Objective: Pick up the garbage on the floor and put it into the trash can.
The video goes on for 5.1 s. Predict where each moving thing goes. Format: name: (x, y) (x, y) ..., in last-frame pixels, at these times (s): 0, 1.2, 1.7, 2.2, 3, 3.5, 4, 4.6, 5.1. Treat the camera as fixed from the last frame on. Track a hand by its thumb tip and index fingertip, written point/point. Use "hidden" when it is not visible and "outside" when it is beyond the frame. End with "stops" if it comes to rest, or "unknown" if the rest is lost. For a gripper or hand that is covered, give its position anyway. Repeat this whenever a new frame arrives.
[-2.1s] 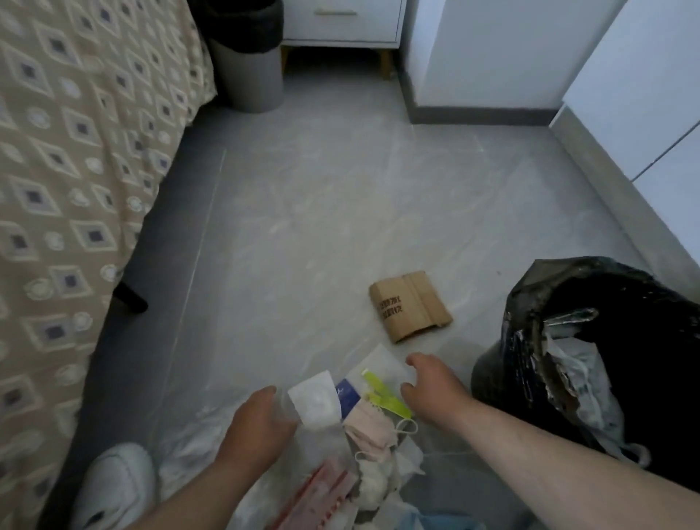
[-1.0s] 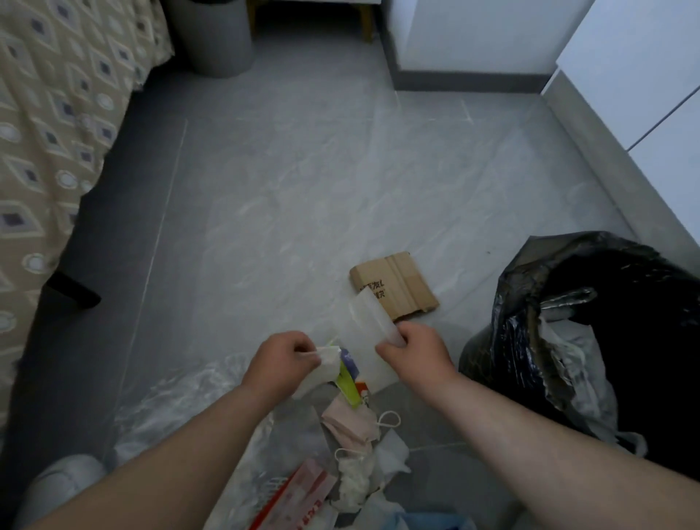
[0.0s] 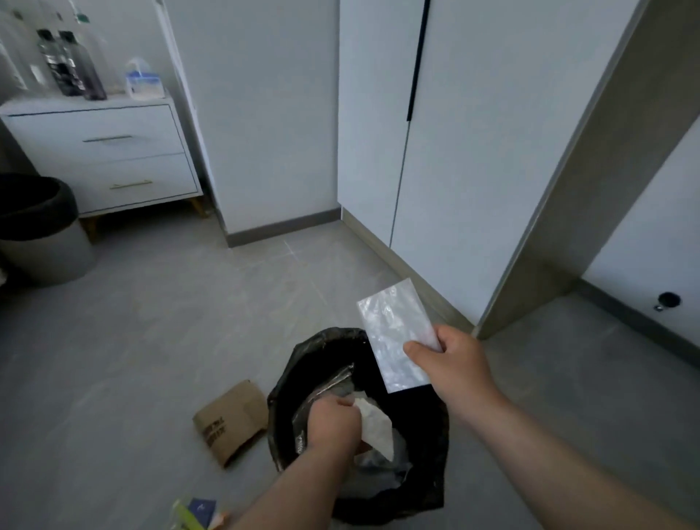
translucent plastic pouch: (399, 334) (335, 432) (331, 446) (331, 446) (331, 446) (331, 446) (331, 446) hidden hidden
brown cardboard piece: (232, 421) (232, 421) (232, 421) (232, 421) (233, 441) (189, 420) (191, 386) (412, 274) (425, 280)
large clear plastic bag: outside outside outside outside outside outside (64, 524) (356, 409) (375, 420)
left hand: (352, 417)/(367, 412) (327, 432)/(291, 379) (138, 523)/(153, 442) outside outside outside (13, 512)/outside (291, 398)/(282, 410) (329, 402)/(291, 377)
right hand: (406, 344)/(414, 349) (339, 481)/(328, 424) (203, 420)/(222, 375) outside (209, 485)/(234, 452) (193, 433)/(199, 423) (197, 387)/(206, 378) (429, 267)/(426, 266) (441, 273)/(442, 267)

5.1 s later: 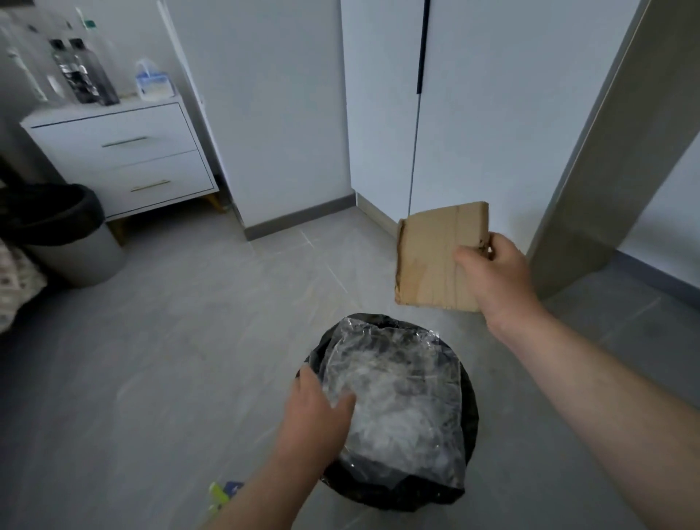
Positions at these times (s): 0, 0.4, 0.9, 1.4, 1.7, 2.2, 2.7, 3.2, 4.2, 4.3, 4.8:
brown cardboard piece: (441, 257) (359, 392) (378, 420) (379, 434) stops
large clear plastic bag: (396, 402) (358, 430) (325, 425) hidden hidden hidden hidden hidden hidden hidden hidden
pink face mask: outside outside outside outside outside outside outside outside (265, 378) (309, 351) (437, 336)
translucent plastic sleeve: hidden hidden hidden hidden hidden outside outside outside (125, 464) (161, 434) (387, 406)
left hand: (348, 385)/(310, 362) (366, 468)/(303, 383) (367, 475)/(300, 382) (290, 445)/(241, 371) outside outside outside outside (42, 479)/(74, 450) (87, 444)/(117, 416) (348, 411)/(353, 416)
right hand: (457, 248)/(458, 242) (371, 413)/(361, 382) (362, 455)/(368, 427) (297, 376)/(305, 362) (165, 505)/(182, 478) outside outside outside (231, 394)/(235, 384) (282, 363)/(284, 354) (436, 344)/(430, 334)

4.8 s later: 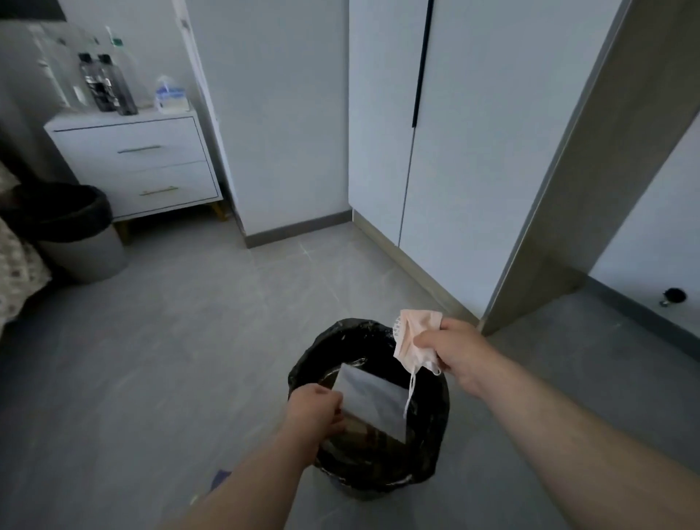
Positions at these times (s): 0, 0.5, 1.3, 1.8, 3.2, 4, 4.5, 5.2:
pink face mask: (418, 340) (375, 384) (342, 390) (351, 399) (351, 399) hidden hidden hidden
translucent plastic sleeve: (372, 401) (365, 417) (365, 417) (365, 417) (365, 417) hidden hidden hidden
lime strip and blue card: (215, 483) (215, 483) (215, 483) (215, 483) (207, 461) (379, 333) (396, 349) (344, 414)
large white tissue: outside outside outside outside outside (316, 387) (359, 407) (342, 395)
left hand: (337, 401)/(341, 405) (349, 454)/(305, 382) (288, 472)/(256, 409) outside outside (302, 375)/(296, 372) (347, 389)/(339, 391) (332, 453)/(287, 386)
right hand: (416, 344)/(411, 336) (371, 393)/(375, 369) (319, 397)/(325, 389) (216, 495)/(217, 475) (202, 477)/(197, 474) (374, 344)/(376, 335) (394, 358)/(391, 351) (332, 447)/(337, 402)

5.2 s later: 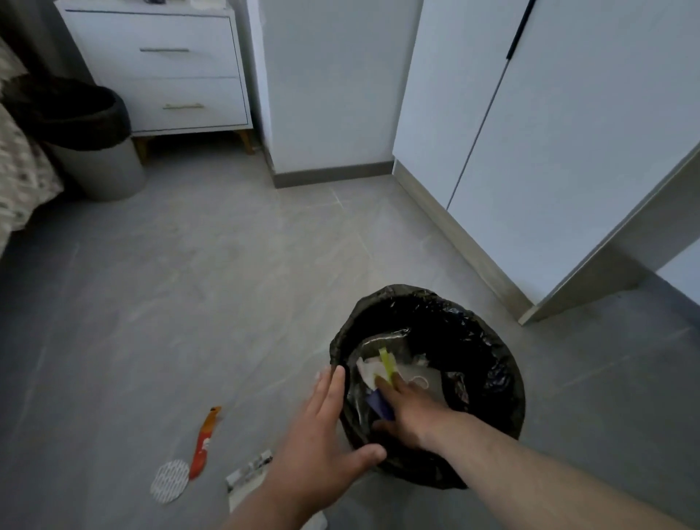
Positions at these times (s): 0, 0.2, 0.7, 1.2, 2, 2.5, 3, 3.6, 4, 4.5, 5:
lime strip and blue card: (383, 388) (388, 393) (412, 376) stops
orange snack wrapper: (205, 441) (205, 441) (205, 441) (205, 441) (181, 460) (135, 439) (310, 389) (415, 432) (413, 435) hidden hidden
flattened white carton: (250, 481) (250, 481) (250, 481) (241, 491) (248, 470) (214, 414) (439, 337) (463, 337) (397, 390) (376, 408) (378, 392)
left hand: (387, 441)/(336, 354) (387, 439)/(337, 354) (181, 516)/outside (189, 457)/(148, 472) (181, 476)/(177, 464) (152, 456)/(142, 446) (329, 415)/(320, 403) (426, 409)/(399, 386) (407, 449)/(353, 343) (398, 455)/(349, 348) (158, 482)/(143, 454)
right hand: (371, 424)/(376, 374) (372, 433)/(379, 378) (279, 379)/(276, 358) (232, 511)/(243, 458) (254, 474)/(258, 475) (221, 414)/(228, 414) (447, 347)/(445, 346) (470, 349)/(467, 342) (412, 384)/(418, 357) (381, 432)/(380, 369) (275, 412)/(272, 372)

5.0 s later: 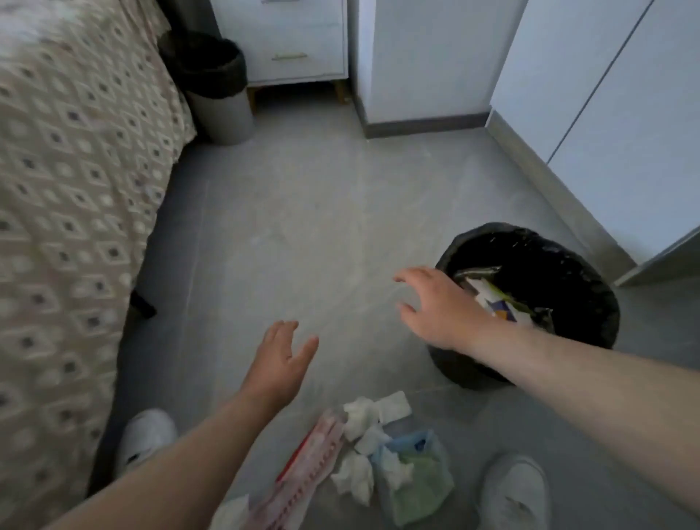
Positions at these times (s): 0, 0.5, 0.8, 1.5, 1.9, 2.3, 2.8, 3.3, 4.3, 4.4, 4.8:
long red and white wrapper: (303, 470) (303, 470) (304, 466) (266, 412) (336, 271) (493, 257) (529, 291) (488, 290) (496, 281) stops
crumpled white tissue: (359, 416) (359, 416) (353, 422) (338, 374) (407, 257) (559, 252) (521, 297) (471, 325) (499, 315) stops
long white paper strip: hidden (300, 476) (300, 476) (300, 476) (300, 476) (300, 476) (300, 476) (300, 476) (300, 476) (300, 476) (319, 444)
green and blue tissue pack: (413, 474) (413, 474) (413, 474) (413, 474) (413, 474) (413, 474) (413, 474) (413, 474) (413, 474) (413, 474) (402, 493)
left hand: (312, 339)/(295, 323) (261, 466)/(233, 468) (287, 501)/(248, 511) (259, 437)/(259, 437) (333, 298)/(335, 298) (486, 289)/(493, 285) (493, 291)/(476, 266) (500, 343)/(455, 262) (290, 434)/(287, 423) (291, 453)/(292, 450) (340, 457)/(305, 435)
right hand: (400, 302)/(395, 275) (355, 421)/(356, 401) (357, 423)/(356, 402) (342, 372)/(343, 363) (417, 257)/(417, 249) (573, 255)/(573, 250) (560, 281)/(555, 272) (468, 325)/(481, 305) (378, 391)/(379, 368) (387, 415)/(388, 396) (395, 493)/(393, 424)

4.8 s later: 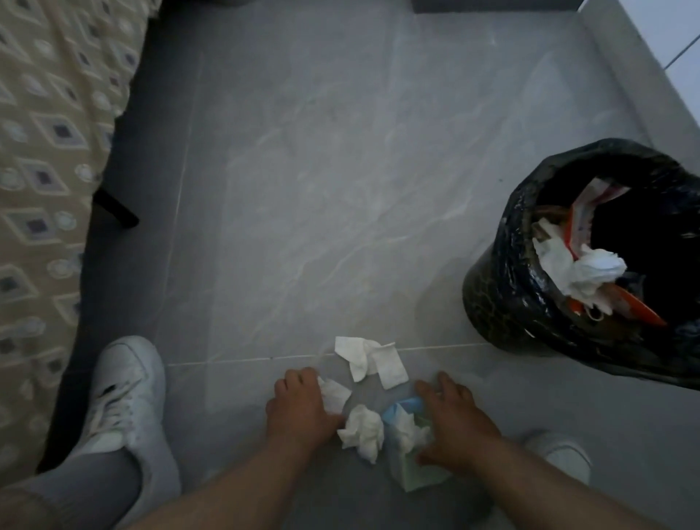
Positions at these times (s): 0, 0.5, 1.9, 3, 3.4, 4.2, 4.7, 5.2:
long white paper strip: (331, 396) (321, 431) (629, 273) (555, 256) stops
green and blue tissue pack: (415, 445) (409, 429) outside (555, 282) (585, 295) (616, 281) stops
crumpled white tissue: (362, 432) (362, 432) (362, 432) (362, 432) (362, 432) (362, 432) (354, 438) (342, 429)
left hand: (352, 407)/(314, 377) (323, 408)/(324, 409) (660, 232)/(638, 233) (619, 297)/(545, 180) (610, 298)/(548, 186) (338, 385)/(333, 374) (341, 435)/(351, 411) (341, 422)/(333, 414)
right hand: (413, 453)/(416, 377) (423, 411)/(440, 405) outside (558, 279)/(570, 231) (561, 272)/(589, 209) (408, 290)/(393, 247) (394, 352)/(373, 327) (383, 361)/(363, 339)

